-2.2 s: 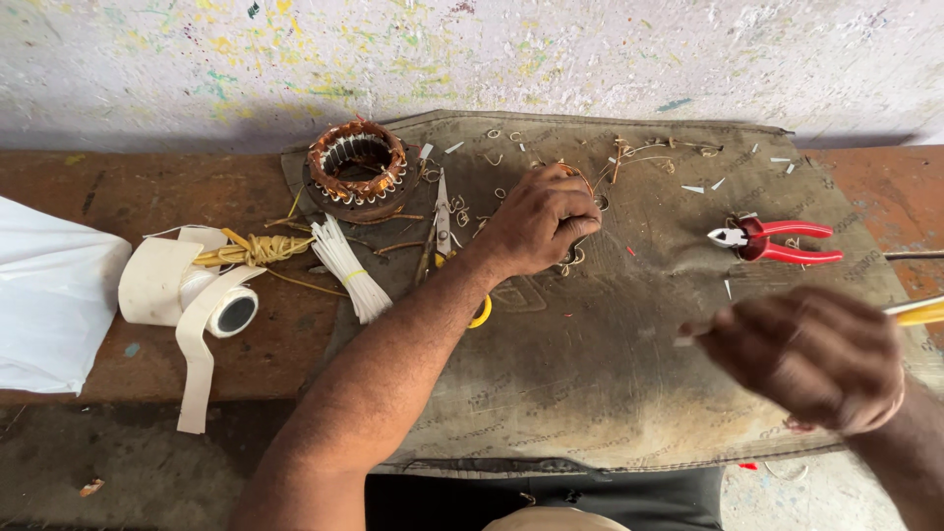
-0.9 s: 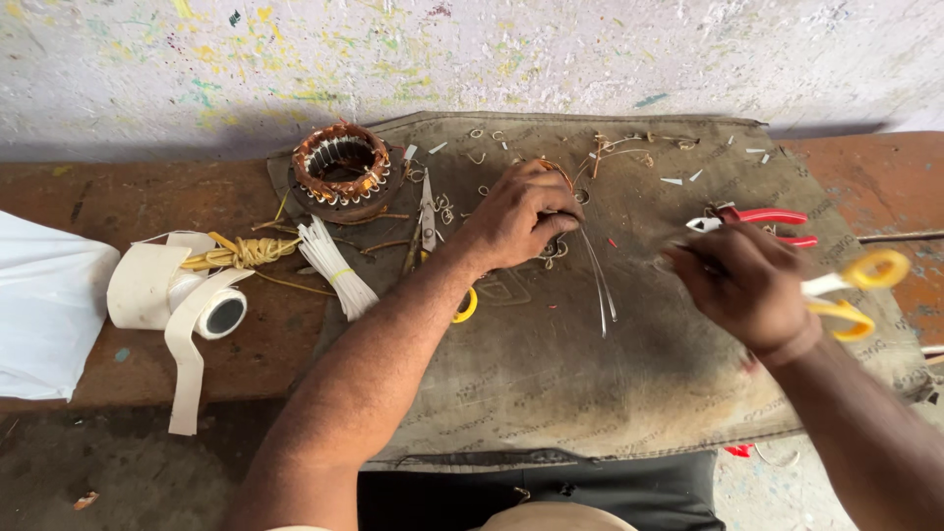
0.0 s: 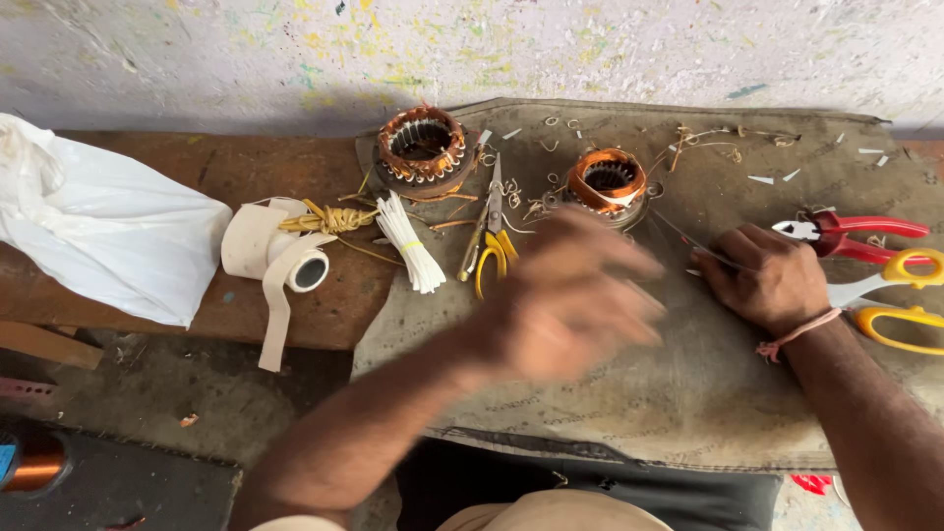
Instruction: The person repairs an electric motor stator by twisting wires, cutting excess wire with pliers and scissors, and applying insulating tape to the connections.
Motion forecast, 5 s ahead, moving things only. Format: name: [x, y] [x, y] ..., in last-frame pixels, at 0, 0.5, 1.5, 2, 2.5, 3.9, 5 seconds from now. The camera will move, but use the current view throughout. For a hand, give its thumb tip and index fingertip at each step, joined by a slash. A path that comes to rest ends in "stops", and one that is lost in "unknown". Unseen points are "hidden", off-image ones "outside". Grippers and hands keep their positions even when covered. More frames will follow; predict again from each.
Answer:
cream insulating paper strip: [274, 286] [288, 250] [545, 187] [534, 224] [668, 202] [543, 236] [840, 400]
left hand: [645, 339]/[648, 327] [314, 299]/[250, 243] [546, 234]/[541, 198] [541, 274]/[550, 255] [558, 365]/[565, 354] [528, 230]/[542, 198] [613, 361]/[638, 347]
right hand: [699, 255]/[723, 256] [696, 258]/[722, 258] [744, 238]/[759, 246] [773, 321]/[766, 335] [775, 290]/[782, 300] [739, 345]/[754, 302] outside

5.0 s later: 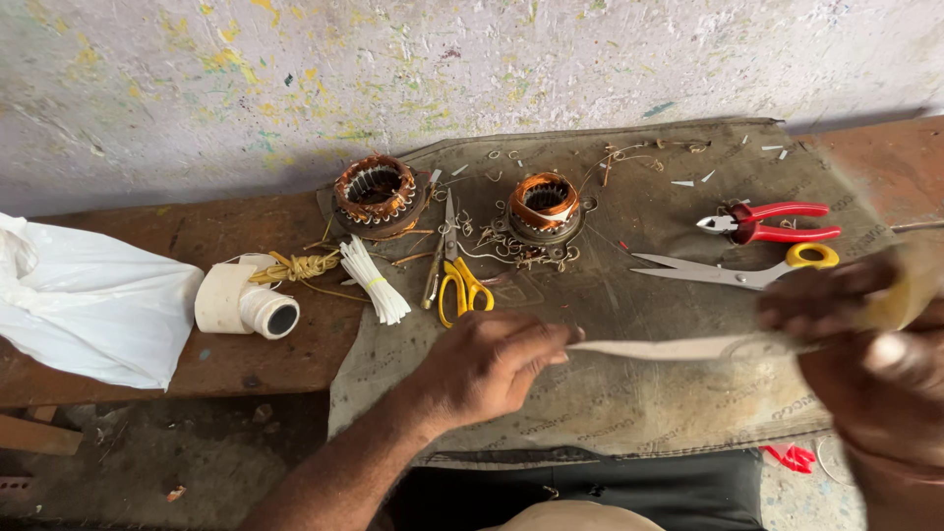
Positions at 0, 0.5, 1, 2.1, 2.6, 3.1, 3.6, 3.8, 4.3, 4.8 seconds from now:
cream insulating paper strip: [723, 348] [787, 360] [715, 236] [771, 197] [704, 207] [613, 166] [606, 162] stops
left hand: [551, 353]/[569, 336] [585, 338]/[578, 319] [565, 312]/[572, 295] [583, 227]/[582, 208] [503, 95]/[503, 101] [516, 181]/[520, 168] [521, 194]/[527, 183] [524, 194]/[530, 184] [522, 194]/[528, 186] [520, 198]/[525, 192]
right hand: [882, 345]/[865, 322] [876, 277]/[835, 270] [725, 219]/[722, 225] [635, 283]/[628, 271] [629, 272]/[621, 257] [554, 215]/[551, 197] [555, 218]/[551, 196] [554, 217]/[551, 197] [555, 218]/[554, 201] [566, 233]/[549, 210]

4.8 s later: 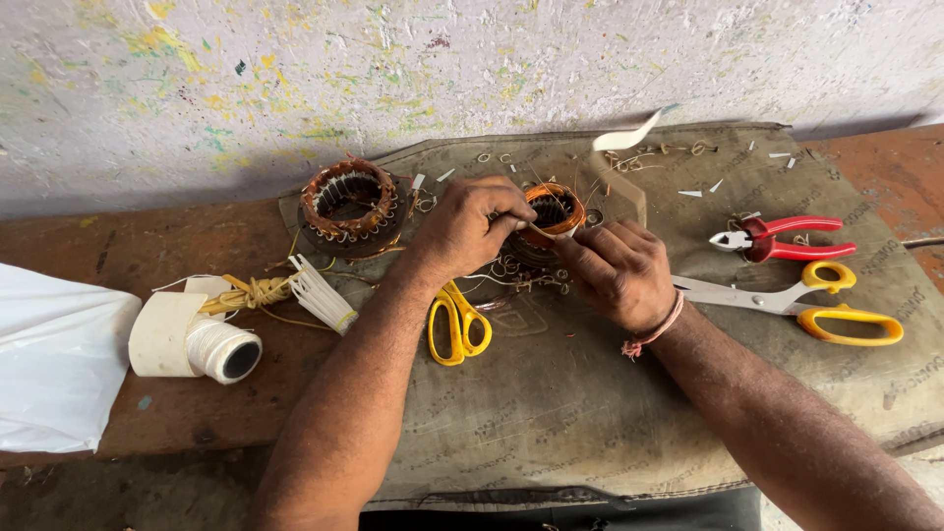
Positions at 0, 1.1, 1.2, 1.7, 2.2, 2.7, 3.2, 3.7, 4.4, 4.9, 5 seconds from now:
cream insulating paper strip: [622, 184] [606, 197] [605, 197] [604, 195] [613, 193] [633, 191] [639, 188] [638, 185] [631, 176] [646, 189] [642, 201]
left hand: [522, 221]/[529, 216] [520, 219]/[527, 213] [518, 219]/[528, 213] [512, 229]/[526, 209] [529, 246]/[533, 222] [532, 249]/[532, 227] [539, 254]/[530, 232] [546, 256]/[534, 232] [537, 247]/[538, 224] [554, 259]/[546, 218] [560, 257]/[553, 229]
right hand: [576, 263]/[559, 240] [577, 259]/[553, 232] [577, 260]/[553, 230] [574, 263]/[545, 236] [575, 248]/[572, 233] [580, 256]/[568, 240] [586, 256]/[566, 239] [586, 255]/[567, 240] [592, 250]/[577, 233] [627, 226]/[637, 210] [593, 261]/[608, 231]

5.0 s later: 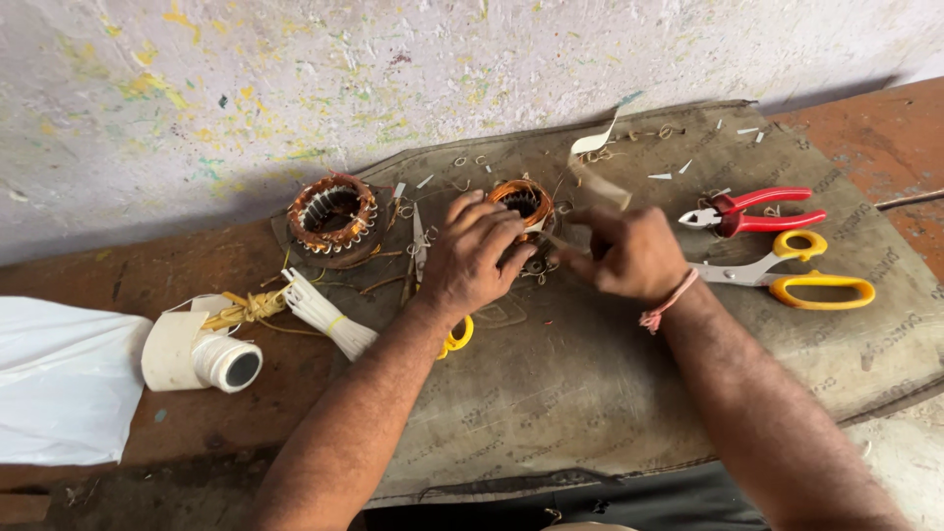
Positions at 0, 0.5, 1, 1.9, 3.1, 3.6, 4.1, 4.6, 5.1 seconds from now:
cream insulating paper strip: [605, 189] [616, 129] [596, 135] [562, 154] [500, 168] [486, 133] [459, 152] [418, 218] [396, 233]
left hand: [533, 249]/[523, 223] [524, 240]/[531, 228] [535, 247]/[528, 236] [536, 244]/[530, 235] [537, 246]/[540, 227] [505, 214]/[488, 162] [482, 209]/[466, 167] [512, 214]/[509, 172] [526, 203]/[524, 169]
right hand: [565, 250]/[577, 220] [576, 223]/[579, 217] [577, 213]/[570, 203] [561, 220]/[569, 191] [557, 201]/[562, 200] [551, 205]/[558, 192] [550, 211]/[549, 195] [545, 216]/[547, 191] [540, 224]/[551, 182]

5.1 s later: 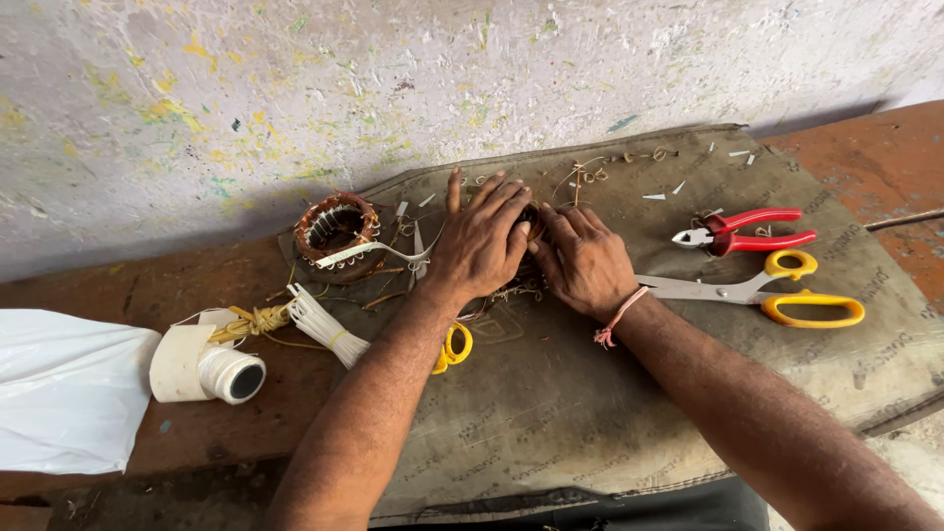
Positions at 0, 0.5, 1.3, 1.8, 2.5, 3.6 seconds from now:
cream insulating paper strip: [395, 252] [391, 259] [453, 219] [485, 222] [563, 213] [563, 213]
left hand: [521, 224]/[519, 191] [525, 224]/[520, 192] [605, 398]/[583, 357] [504, 257]/[499, 255] [486, 255]/[455, 238] [512, 239]/[524, 207]
right hand: [533, 244]/[543, 204] [537, 247]/[541, 206] [571, 207]/[555, 185] [556, 245]/[566, 244] [571, 208]/[559, 193] [626, 180]/[610, 183]

